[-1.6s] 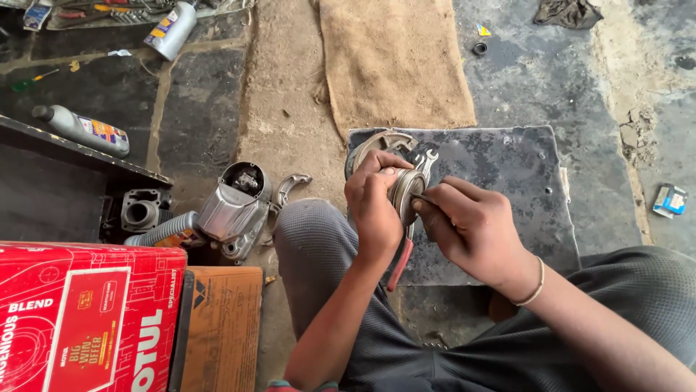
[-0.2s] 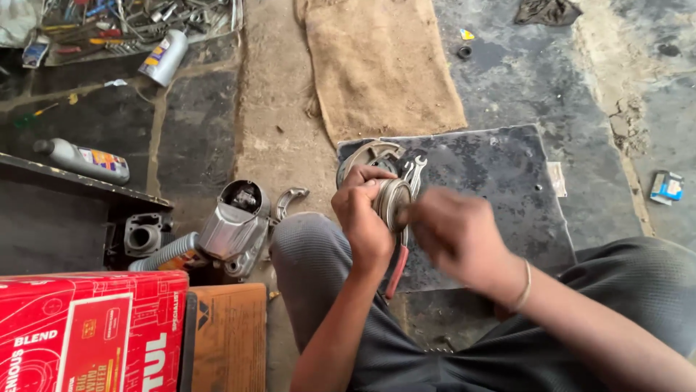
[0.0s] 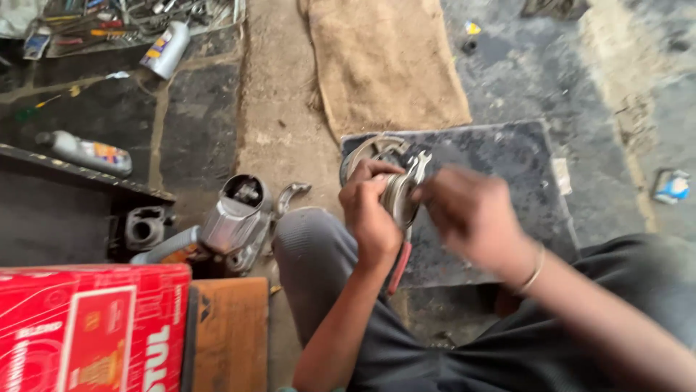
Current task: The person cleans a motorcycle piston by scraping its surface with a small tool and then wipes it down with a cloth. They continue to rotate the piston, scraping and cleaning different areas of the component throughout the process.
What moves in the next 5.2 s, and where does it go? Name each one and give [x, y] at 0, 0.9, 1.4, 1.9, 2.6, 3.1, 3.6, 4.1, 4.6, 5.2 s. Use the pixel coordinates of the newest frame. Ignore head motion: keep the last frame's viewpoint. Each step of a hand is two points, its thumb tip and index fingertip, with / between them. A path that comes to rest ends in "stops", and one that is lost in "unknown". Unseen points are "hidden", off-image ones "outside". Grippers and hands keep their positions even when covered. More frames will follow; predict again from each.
round metal piston: [396, 199] [394, 190] [400, 198] [403, 197] [400, 195] [406, 199] [407, 197] [395, 177] [393, 193] [410, 196]
small flat scraper blade: hidden hidden [405, 220] [414, 208] [428, 190] [419, 215] [432, 189] [429, 177] [427, 186] [431, 188]
left hand: [375, 182]/[396, 179] [377, 177]/[394, 169] [385, 180]/[404, 175] [384, 178]/[402, 175] [391, 185]/[404, 178] [397, 183]/[407, 178] [393, 184]/[406, 177] [369, 154]/[392, 148] [371, 166]/[391, 161] [384, 171]/[408, 171]
right hand: [430, 216]/[421, 207] [421, 215]/[421, 205] [420, 210]/[426, 209] [427, 204]/[419, 206] [433, 206]/[436, 202] [431, 217]/[439, 216] [434, 205]/[439, 203] [440, 197]/[428, 169] [437, 197]/[436, 174] [437, 199]/[442, 185]

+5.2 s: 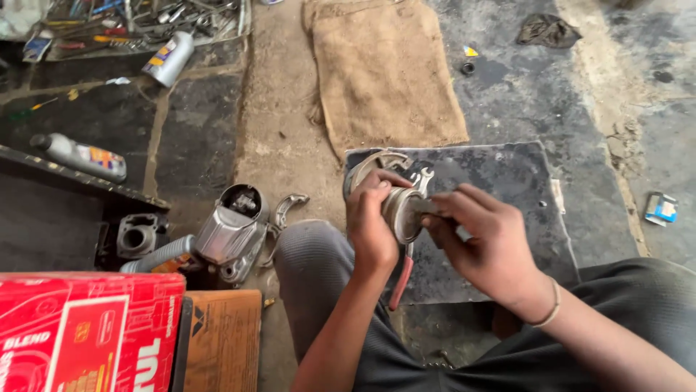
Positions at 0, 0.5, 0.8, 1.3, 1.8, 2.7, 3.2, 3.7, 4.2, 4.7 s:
round metal piston: [403, 213] [391, 212] [395, 213] [392, 213] [383, 209] [405, 214] [402, 212] [404, 220] [404, 221] [399, 217]
small flat scraper blade: [424, 206] hidden hidden hidden hidden [434, 210] [405, 238] hidden hidden hidden
left hand: [378, 188]/[401, 188] [368, 188]/[392, 183] [365, 192]/[386, 184] [362, 195]/[383, 186] [364, 191]/[385, 185] [379, 189]/[403, 187] [383, 187]/[399, 188] [384, 192]/[401, 193] stops
right hand: [430, 217]/[434, 203] [428, 247]/[423, 227] [427, 237]/[425, 224] [422, 250]/[420, 235] [414, 233]/[422, 225] [435, 217]/[444, 213] [408, 252]/[411, 238] [429, 232]/[429, 230] [438, 238]/[424, 227] [425, 239]/[422, 229]

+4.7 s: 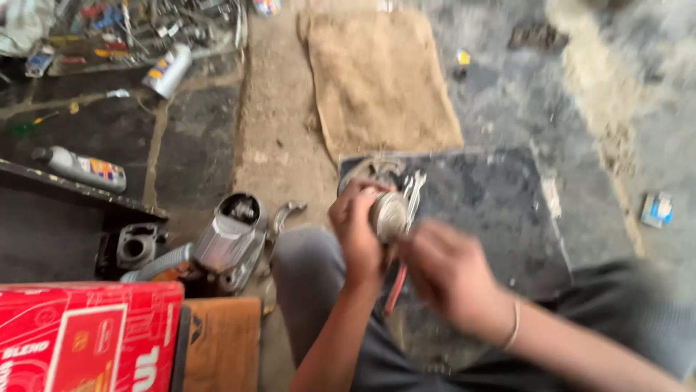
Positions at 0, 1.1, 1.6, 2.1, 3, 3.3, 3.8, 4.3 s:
round metal piston: [389, 217] hidden hidden hidden [372, 221] [373, 216] [386, 218] [385, 220]
right hand: [415, 238]/[412, 228] [420, 204]/[412, 181] [398, 208]/[389, 193] [402, 212]/[397, 188] [405, 236]/[393, 230] [407, 227]/[394, 226] [403, 213]/[408, 213] [403, 222]/[402, 220]

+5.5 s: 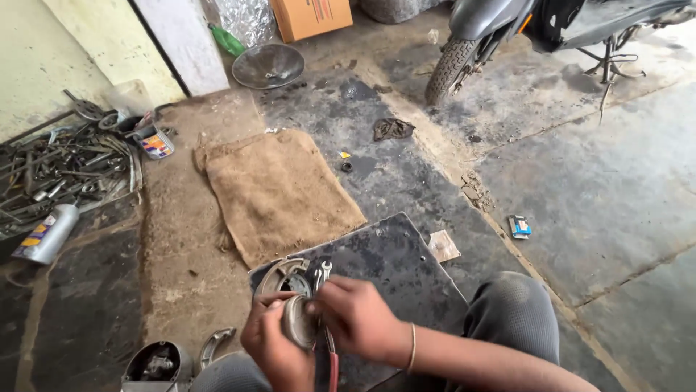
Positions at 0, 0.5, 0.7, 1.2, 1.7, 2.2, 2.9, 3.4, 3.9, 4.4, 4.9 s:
round metal piston: [300, 322] [286, 323] [288, 324] [292, 325] [289, 327] stops
left hand: [271, 309]/[285, 299] [260, 308]/[279, 298] [259, 310]/[277, 300] [262, 301]/[286, 292] [264, 306]/[279, 296] [255, 307]/[271, 298] [263, 309]/[279, 301] [265, 309]/[279, 299] [263, 309]/[278, 299] [261, 314]/[275, 303] [267, 316]/[279, 302]
right hand: [319, 332]/[317, 325] [311, 341]/[314, 334] [320, 345]/[306, 327] [311, 349]/[309, 334] [309, 355]/[308, 344] [314, 351]/[309, 336] [313, 349]/[309, 333] [321, 352]/[314, 337] [316, 355]/[316, 342] [312, 348]/[313, 336] [310, 348]/[308, 334]

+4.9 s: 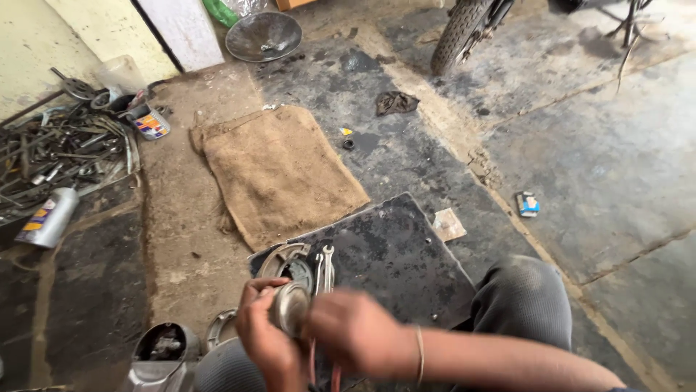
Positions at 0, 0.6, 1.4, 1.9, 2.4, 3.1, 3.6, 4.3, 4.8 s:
round metal piston: [290, 309] [296, 300] [300, 298] [298, 306] stops
small flat scraper blade: hidden hidden hidden hidden [303, 331] [308, 311] [307, 330] [316, 291] [308, 300]
right hand: [313, 328]/[310, 314] [327, 315]/[309, 308] [331, 310]/[319, 311] [312, 314]/[311, 307] [333, 324]/[319, 316] [314, 317]/[314, 310] [326, 329]/[318, 325] [326, 297]/[329, 293] [320, 303]/[308, 293]

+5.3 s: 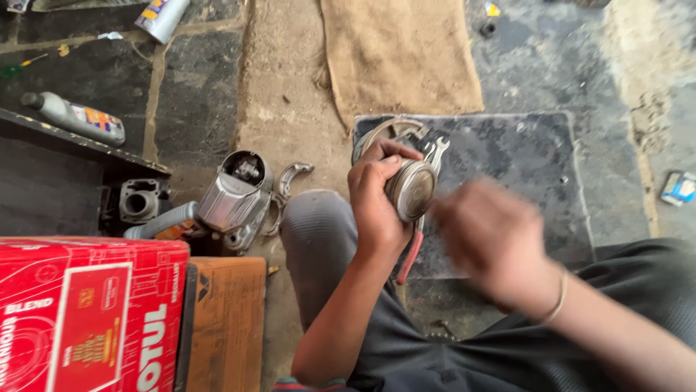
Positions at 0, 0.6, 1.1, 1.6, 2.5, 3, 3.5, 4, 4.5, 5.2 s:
round metal piston: [411, 191] [407, 172] [395, 174] [393, 178] [395, 182] [394, 175] [396, 176] [395, 176] [397, 181] [389, 180]
small flat scraper blade: hidden hidden hidden hidden hidden [416, 201] [418, 202] [426, 196] [433, 190] [430, 190]
left hand: [388, 161]/[408, 156] [385, 146]/[404, 141] [374, 143]/[396, 139] [372, 147]/[394, 140] [375, 147]/[396, 141] [378, 147]/[400, 142] [382, 151]/[405, 149] [379, 144]/[402, 142] [378, 146]/[402, 145] [369, 145]/[390, 144]
right hand: [440, 210]/[435, 197] [430, 189]/[436, 180] [434, 208]/[441, 200] [428, 212]/[438, 201] [420, 211]/[438, 207] [420, 222]/[438, 211] [419, 228]/[443, 213] [422, 227]/[434, 215] [441, 216]/[445, 195] [445, 223]/[446, 198]

